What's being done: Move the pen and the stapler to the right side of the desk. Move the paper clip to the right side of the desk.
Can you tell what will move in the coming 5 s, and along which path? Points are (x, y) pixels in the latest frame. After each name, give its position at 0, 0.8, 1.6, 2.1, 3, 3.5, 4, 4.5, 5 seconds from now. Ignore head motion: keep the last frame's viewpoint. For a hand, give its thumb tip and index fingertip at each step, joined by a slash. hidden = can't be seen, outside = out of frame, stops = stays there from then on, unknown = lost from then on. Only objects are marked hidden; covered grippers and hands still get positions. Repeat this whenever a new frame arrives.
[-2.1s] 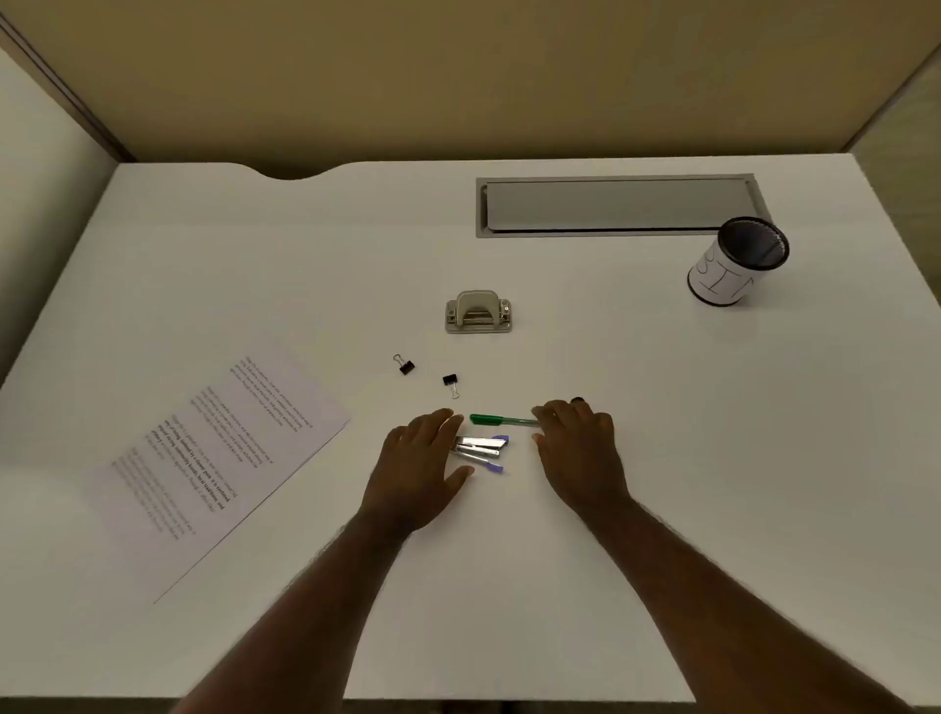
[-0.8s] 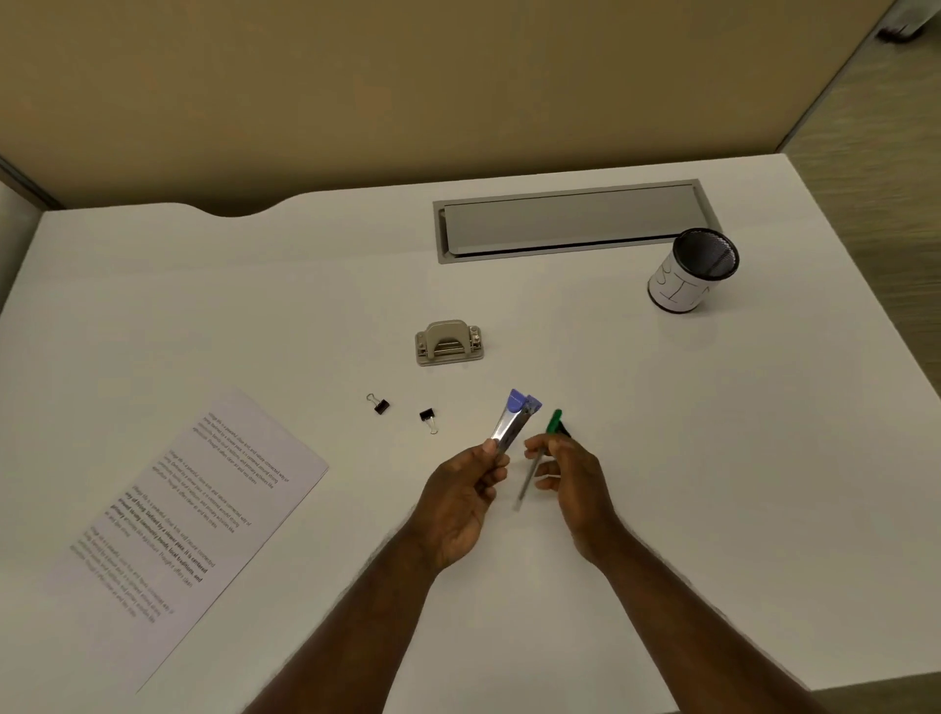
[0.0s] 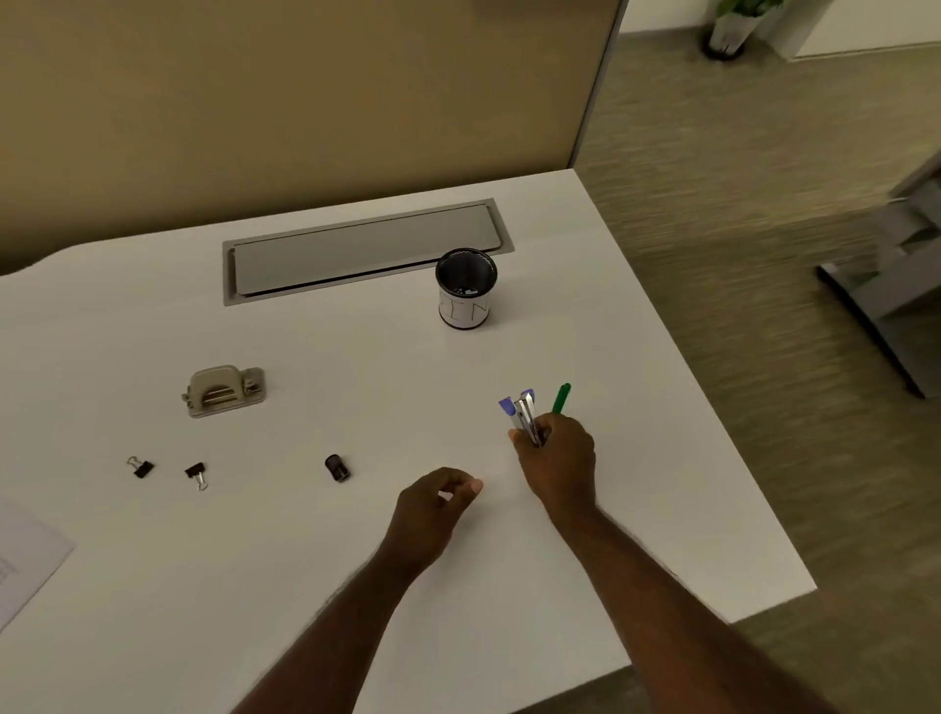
green-capped pen: (557, 409) (633, 373) (635, 383) stops
blue and silver stapler: (525, 417) (615, 387) (623, 388) stops
small black sharpener: (337, 468) (337, 468) (337, 468) (337, 468) (321, 462) (311, 478) (321, 488) (338, 494) (345, 500)
black binder clip: (197, 473) (197, 473) (197, 473) (197, 473) (197, 473) (197, 473) (199, 469) (204, 451) (204, 467)
left hand: (474, 482)/(472, 484) (458, 492)/(440, 427) (445, 490)/(424, 421) (281, 522)/(243, 462) (132, 490)/(135, 457) (140, 489)/(149, 485) (170, 491)/(191, 457) (175, 489)/(184, 484) (188, 495)/(208, 454)
right hand: (523, 427)/(537, 433) (626, 403)/(634, 388) (589, 412)/(625, 365) (416, 458)/(443, 402) (317, 481)/(308, 459) (312, 486)/(305, 467) (321, 492)/(316, 471) (336, 499)/(334, 476) (344, 505)/(340, 482)

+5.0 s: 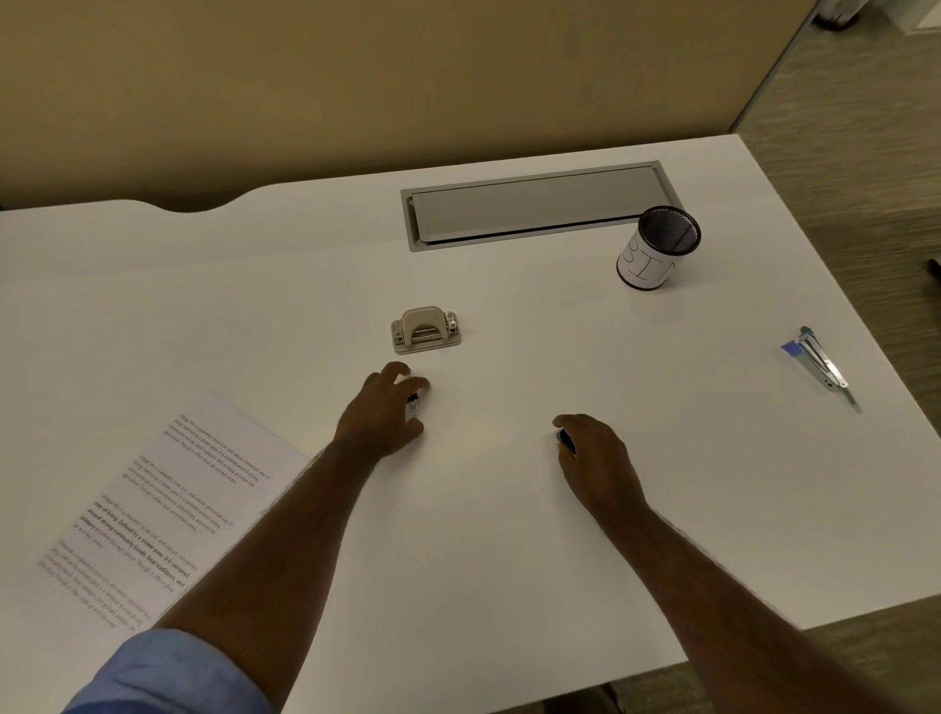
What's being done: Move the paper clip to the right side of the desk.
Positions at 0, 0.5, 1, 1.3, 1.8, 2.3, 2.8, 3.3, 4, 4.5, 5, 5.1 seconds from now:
small black sharpener: (566, 439) (571, 433) (586, 425) (631, 416) (814, 393) (864, 355) (829, 339) stops
black binder clip: hidden hidden hidden (477, 409) (729, 414) hidden hidden hidden hidden (852, 376) stops
black binder clip: (413, 400) (418, 411) (423, 421) (474, 406) (724, 411) hidden hidden hidden hidden (848, 378) stops
left hand: (412, 423)/(423, 387) (403, 422)/(415, 414) (414, 417)/(420, 415) (459, 413)/(473, 406) (723, 411)/(741, 412) (779, 417)/(794, 410) (771, 404)/(785, 396) (909, 368)/(919, 375) (777, 398)/(777, 372) (738, 402)/(737, 371) (731, 417)/(728, 386) (730, 418)/(729, 387)
right hand: (570, 443)/(560, 422) (574, 438)/(566, 417) (591, 426)/(583, 406) (639, 420)/(629, 397) (835, 392)/(827, 374) (879, 356)/(875, 344) (849, 334)/(840, 332) (881, 340)/(837, 342) (873, 371)/(854, 353) (888, 385)/(866, 357) (869, 383)/(870, 381) (876, 389)/(867, 390)

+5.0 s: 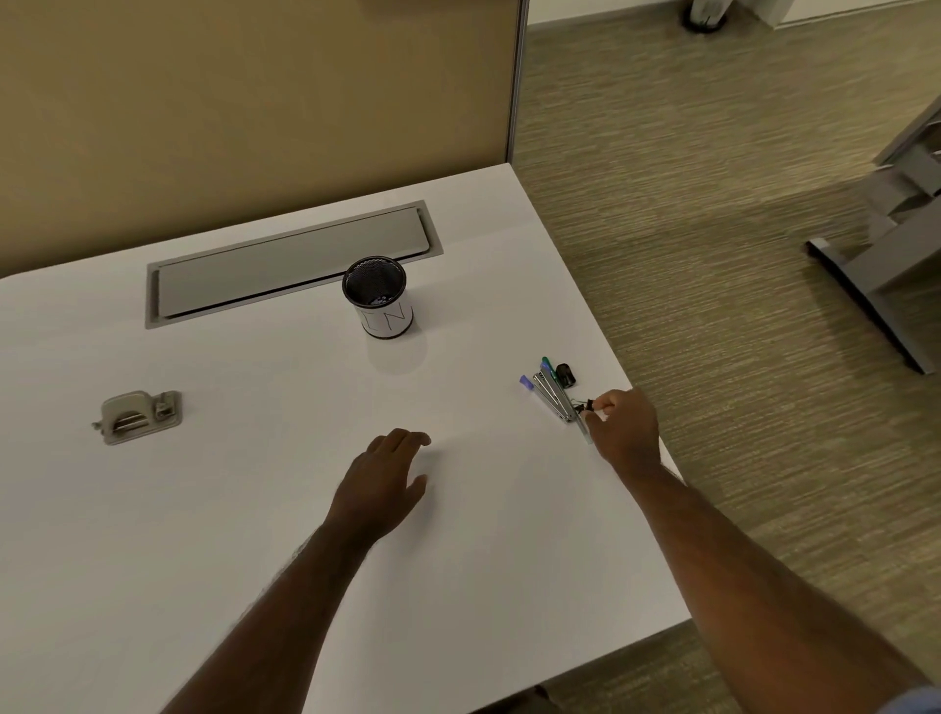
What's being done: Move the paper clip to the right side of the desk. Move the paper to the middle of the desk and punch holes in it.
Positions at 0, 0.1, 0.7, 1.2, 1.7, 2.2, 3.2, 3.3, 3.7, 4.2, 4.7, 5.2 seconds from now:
printed paper sheet: outside outside outside outside outside outside outside outside outside (13, 608) (60, 578) (128, 521)
left hand: (424, 475)/(427, 440) (424, 476)/(428, 441) (383, 490)/(385, 455) (128, 563)/(109, 524) outside outside outside outside outside outside outside outside
right hand: (590, 414)/(595, 410) (597, 419)/(593, 419) (583, 398)/(584, 393) (247, 510)/(237, 494) outside outside outside outside outside (86, 565)/(89, 569) (146, 545)/(161, 543) (216, 512)/(221, 512)

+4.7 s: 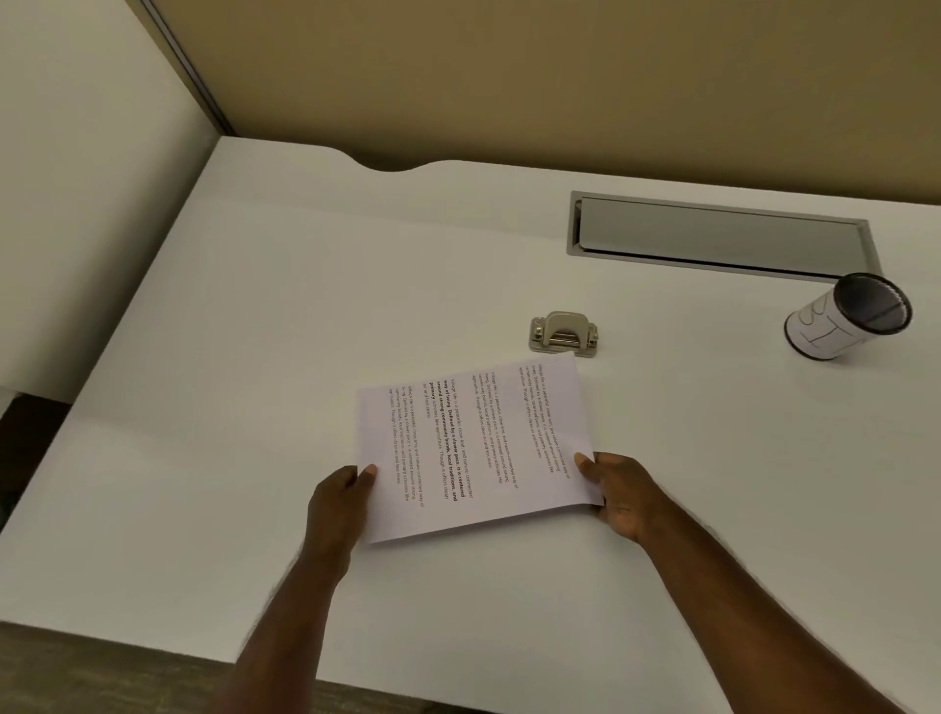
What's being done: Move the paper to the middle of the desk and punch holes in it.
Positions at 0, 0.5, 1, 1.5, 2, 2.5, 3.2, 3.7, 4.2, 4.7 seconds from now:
printed paper sheet: (476, 446) (542, 426) (553, 412) (557, 401) stops
left hand: (369, 467)/(360, 496) (440, 421)/(440, 444) (451, 407)/(450, 428) (456, 392)/(457, 413) (455, 389)/(454, 409) (458, 390)/(439, 381) (490, 438)/(470, 352) stops
right hand: (574, 458)/(570, 459) (642, 459)/(634, 458) (653, 441)/(645, 444) (655, 429)/(648, 433) (652, 427)/(645, 432) (676, 418)/(678, 426) (538, 279)/(554, 269) (517, 286)/(548, 270) (515, 289)/(547, 266) (512, 292)/(546, 260)

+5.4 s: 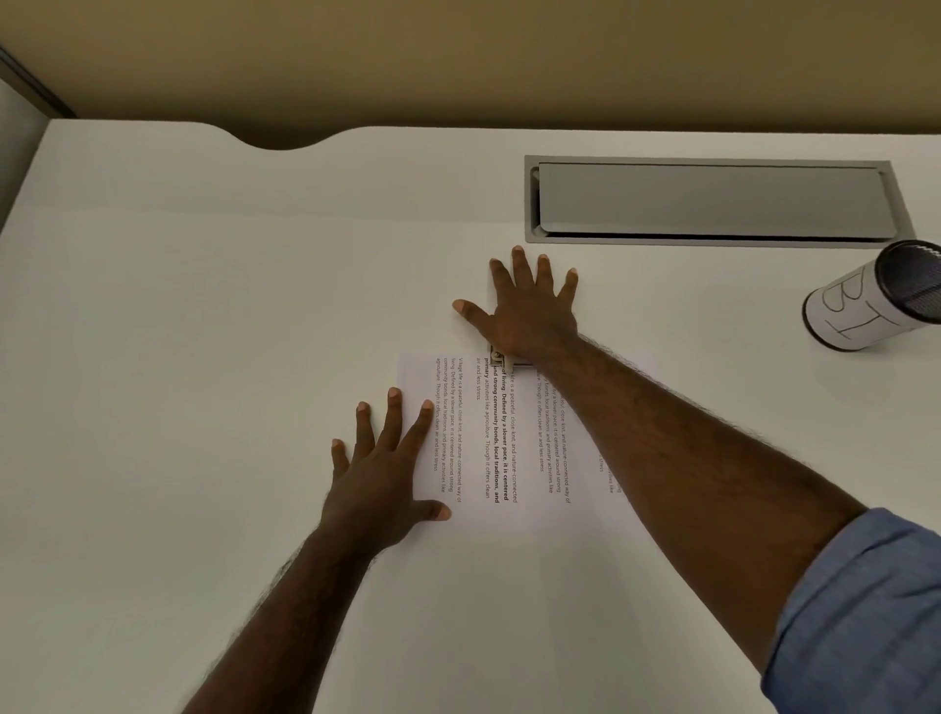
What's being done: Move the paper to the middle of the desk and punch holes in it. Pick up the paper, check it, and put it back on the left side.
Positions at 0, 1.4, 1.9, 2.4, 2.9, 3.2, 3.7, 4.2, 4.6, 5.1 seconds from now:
printed paper sheet: (526, 442) (539, 445) (533, 444) (537, 488) (561, 550) (584, 561) (642, 562) (610, 564) (610, 571) (592, 595)
left hand: (453, 509)/(416, 397) (456, 508)/(416, 397) (411, 451)/(396, 453) (403, 499)/(403, 496) (430, 591)/(432, 577) (464, 638)/(463, 618) (514, 550)/(507, 512) (459, 583)/(458, 567) (438, 602)/(430, 573) (429, 625)/(424, 630)
right hand: (461, 303)/(499, 262) (633, 438)/(628, 439) (634, 440)/(625, 441) (646, 482)/(635, 484) (662, 622)/(640, 590) (639, 626)/(633, 604) (736, 572)/(719, 549) (764, 629)/(731, 586) (789, 626)/(795, 606) (769, 665)/(776, 658)

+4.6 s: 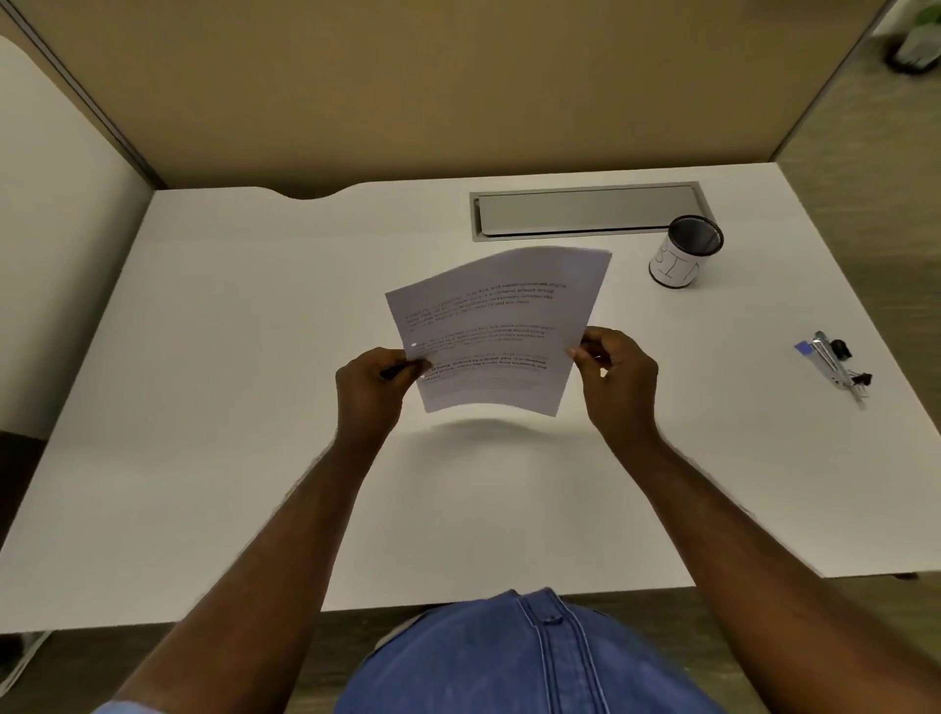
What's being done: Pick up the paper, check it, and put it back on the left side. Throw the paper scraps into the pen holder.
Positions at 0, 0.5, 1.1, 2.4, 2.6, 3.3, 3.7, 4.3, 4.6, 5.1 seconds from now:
printed paper sheet: (497, 333) (490, 344) (493, 361) (442, 309) (365, 342) (214, 417) stops
left hand: (422, 363)/(418, 355) (419, 379)/(416, 383) (418, 387)/(419, 388) (362, 334)/(367, 337) (286, 345)/(288, 352) (158, 402)/(151, 410) (193, 399)/(171, 389) (446, 482)/(418, 449) (499, 471)/(433, 411) (518, 415)/(469, 371)
right hand: (577, 349)/(578, 339) (570, 366)/(572, 361) (573, 385)/(575, 388) (525, 301)/(521, 297) (437, 315)/(435, 316) (269, 394)/(277, 403) (315, 386)/(321, 389) (543, 390)/(537, 388) (542, 386)/(537, 375) (536, 409)/(540, 377)

